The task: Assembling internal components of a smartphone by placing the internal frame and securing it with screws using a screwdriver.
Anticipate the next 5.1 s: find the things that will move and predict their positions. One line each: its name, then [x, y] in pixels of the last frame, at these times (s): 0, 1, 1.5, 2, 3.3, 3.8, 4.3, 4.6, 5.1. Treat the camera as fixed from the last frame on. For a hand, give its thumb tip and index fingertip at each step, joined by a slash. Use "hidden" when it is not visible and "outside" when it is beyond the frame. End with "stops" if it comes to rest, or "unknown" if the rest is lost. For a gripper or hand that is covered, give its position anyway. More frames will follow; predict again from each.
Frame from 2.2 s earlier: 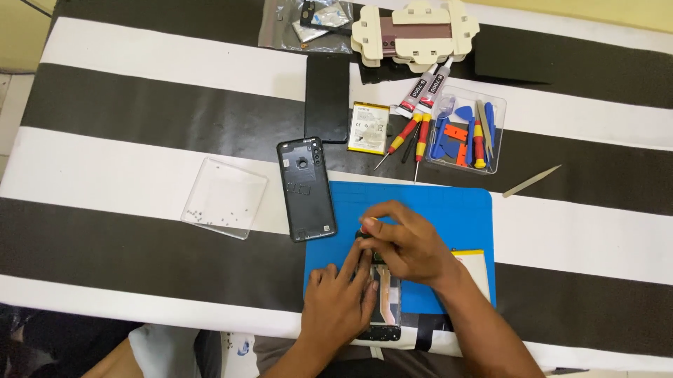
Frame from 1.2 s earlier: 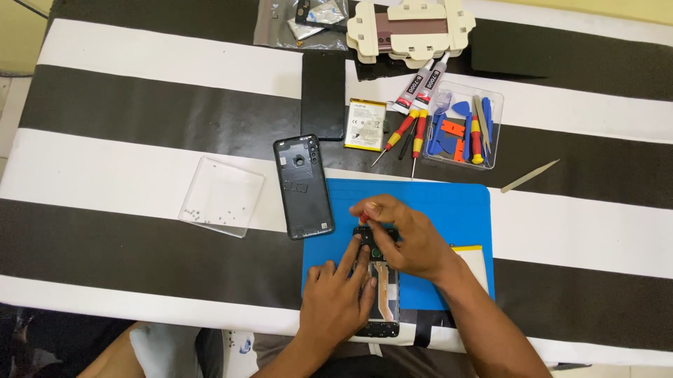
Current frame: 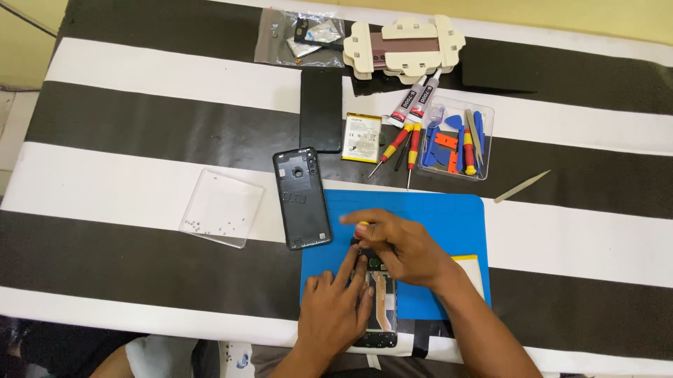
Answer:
red and yellow screwdriver: [362, 229] [353, 233] [360, 237] [418, 221] [448, 310] [443, 308] [437, 314] [435, 308] [436, 299]
left hand: [371, 288]/[364, 258] [373, 288]/[365, 256] [372, 288]/[364, 258] [292, 244]/[289, 232] [368, 278]/[372, 290] [373, 280]/[370, 298] [371, 277]/[369, 294] [371, 274]/[370, 290] [371, 271]/[372, 286]
right hand: [368, 237]/[356, 229] [361, 241]/[343, 230] [365, 237]/[356, 234] [420, 226]/[438, 213] [472, 323]/[457, 300] [446, 315]/[451, 306] [434, 326]/[452, 314] [476, 317]/[440, 293] [461, 306]/[448, 288]

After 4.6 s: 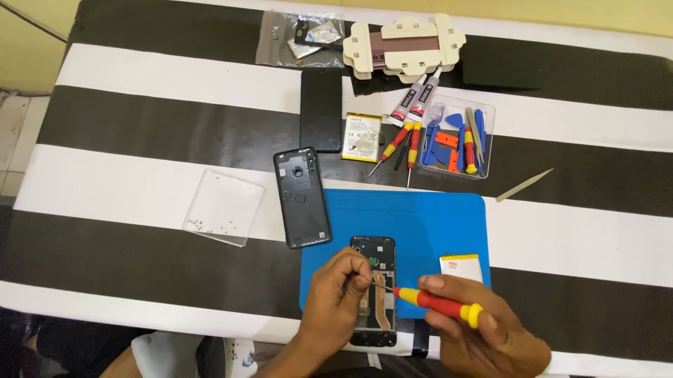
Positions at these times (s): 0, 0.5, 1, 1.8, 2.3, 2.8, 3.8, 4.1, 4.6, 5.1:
red and yellow screwdriver: [433, 303] [436, 295] [434, 276] [445, 296] [467, 306] [483, 317] [458, 333] [445, 318] [453, 303] [454, 293]
tiny screw: [372, 283] [373, 276] [367, 268] [366, 289] [377, 302] [383, 311] [383, 295] [381, 283] [378, 279] [379, 273]
left hand: [368, 270]/[368, 286] [368, 267]/[370, 282] [362, 265]/[365, 271] [365, 273]/[373, 291] [380, 289]/[388, 300] [385, 296]/[391, 308] [385, 280]/[384, 292] [380, 269]/[381, 280] [378, 269]/[380, 278] [365, 267]/[373, 265]
right hand: [474, 312]/[439, 289] [461, 303]/[448, 284] [428, 275]/[445, 266] [504, 298]/[450, 289] [537, 301]/[471, 295] [565, 316]/[486, 305] [466, 347]/[451, 315] [450, 325]/[431, 300] [468, 305]/[441, 290] [465, 308]/[445, 283]

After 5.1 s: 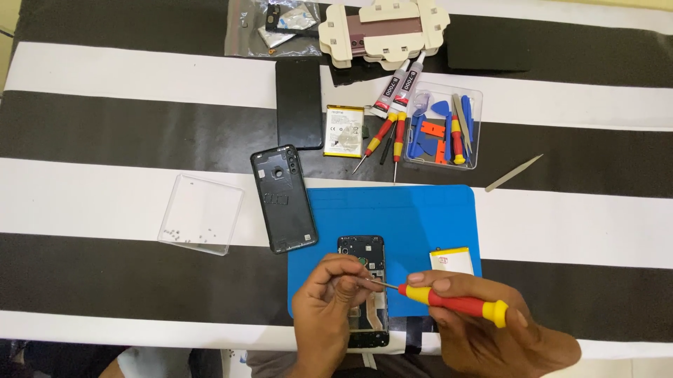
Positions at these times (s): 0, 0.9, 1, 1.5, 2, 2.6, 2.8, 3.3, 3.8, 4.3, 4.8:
red and yellow screwdriver: [446, 299] [369, 245] [369, 244] [366, 240] [365, 239] [359, 244] [354, 250] [342, 248] [338, 253] stops
left hand: [352, 273]/[362, 270] [336, 307]/[350, 292] [336, 306]/[351, 289] [331, 307]/[344, 288] [332, 309]/[345, 289] [332, 309]/[345, 289] [329, 310]/[344, 289] [345, 254]/[333, 251] [343, 248]/[338, 249] [345, 254]/[334, 244] [341, 250]/[332, 203]
right hand: [457, 315]/[436, 289] [365, 256]/[370, 230] [366, 255]/[373, 227] [359, 252]/[361, 235] [359, 251]/[359, 232] [358, 257]/[366, 232] [353, 263]/[357, 245] [345, 251]/[335, 252] [338, 253]/[336, 263] [338, 257]/[336, 263] [330, 270]/[343, 268]

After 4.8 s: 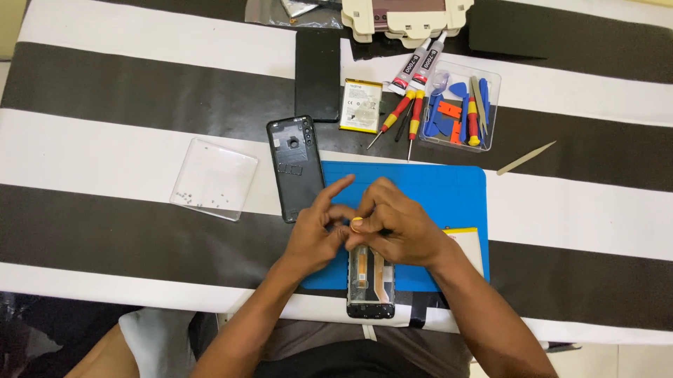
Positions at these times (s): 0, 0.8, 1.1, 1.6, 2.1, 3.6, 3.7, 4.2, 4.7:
left hand: [353, 224]/[348, 176] [345, 223]/[332, 173] [350, 225]/[331, 170] [340, 222]/[332, 169] [344, 222]/[340, 169] [351, 220]/[356, 172] [345, 221]/[353, 170] [297, 212]/[288, 171] [196, 203]/[180, 174]
right hand: [347, 238]/[360, 235] [347, 228]/[353, 231] [343, 236]/[347, 234] [343, 229]/[347, 235] [348, 223]/[342, 229] [354, 221]/[358, 236] [355, 226]/[358, 235] [354, 224]/[360, 232] [364, 226]/[364, 237]

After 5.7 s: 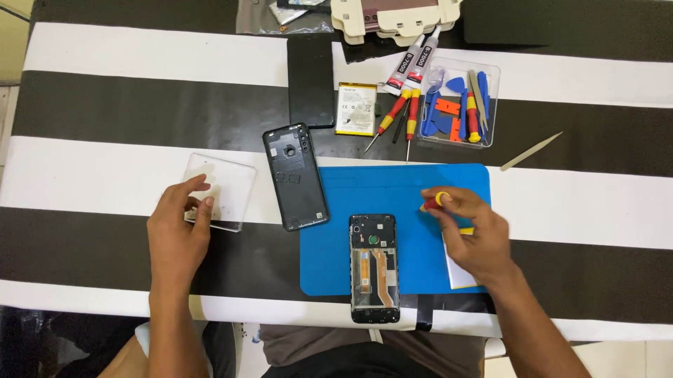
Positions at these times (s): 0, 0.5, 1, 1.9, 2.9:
red and yellow screwdriver: [435, 203] [432, 194] [432, 195] [457, 260] [450, 256]
left hand: [208, 199]/[204, 178] [197, 214]/[193, 188] [212, 210]/[216, 209] [372, 238]/[379, 242] [367, 237]/[372, 242]
right hand: [432, 208]/[441, 200] [426, 205]/[439, 181] [423, 204]/[439, 181] [427, 259]/[504, 275] [422, 258]/[496, 275]

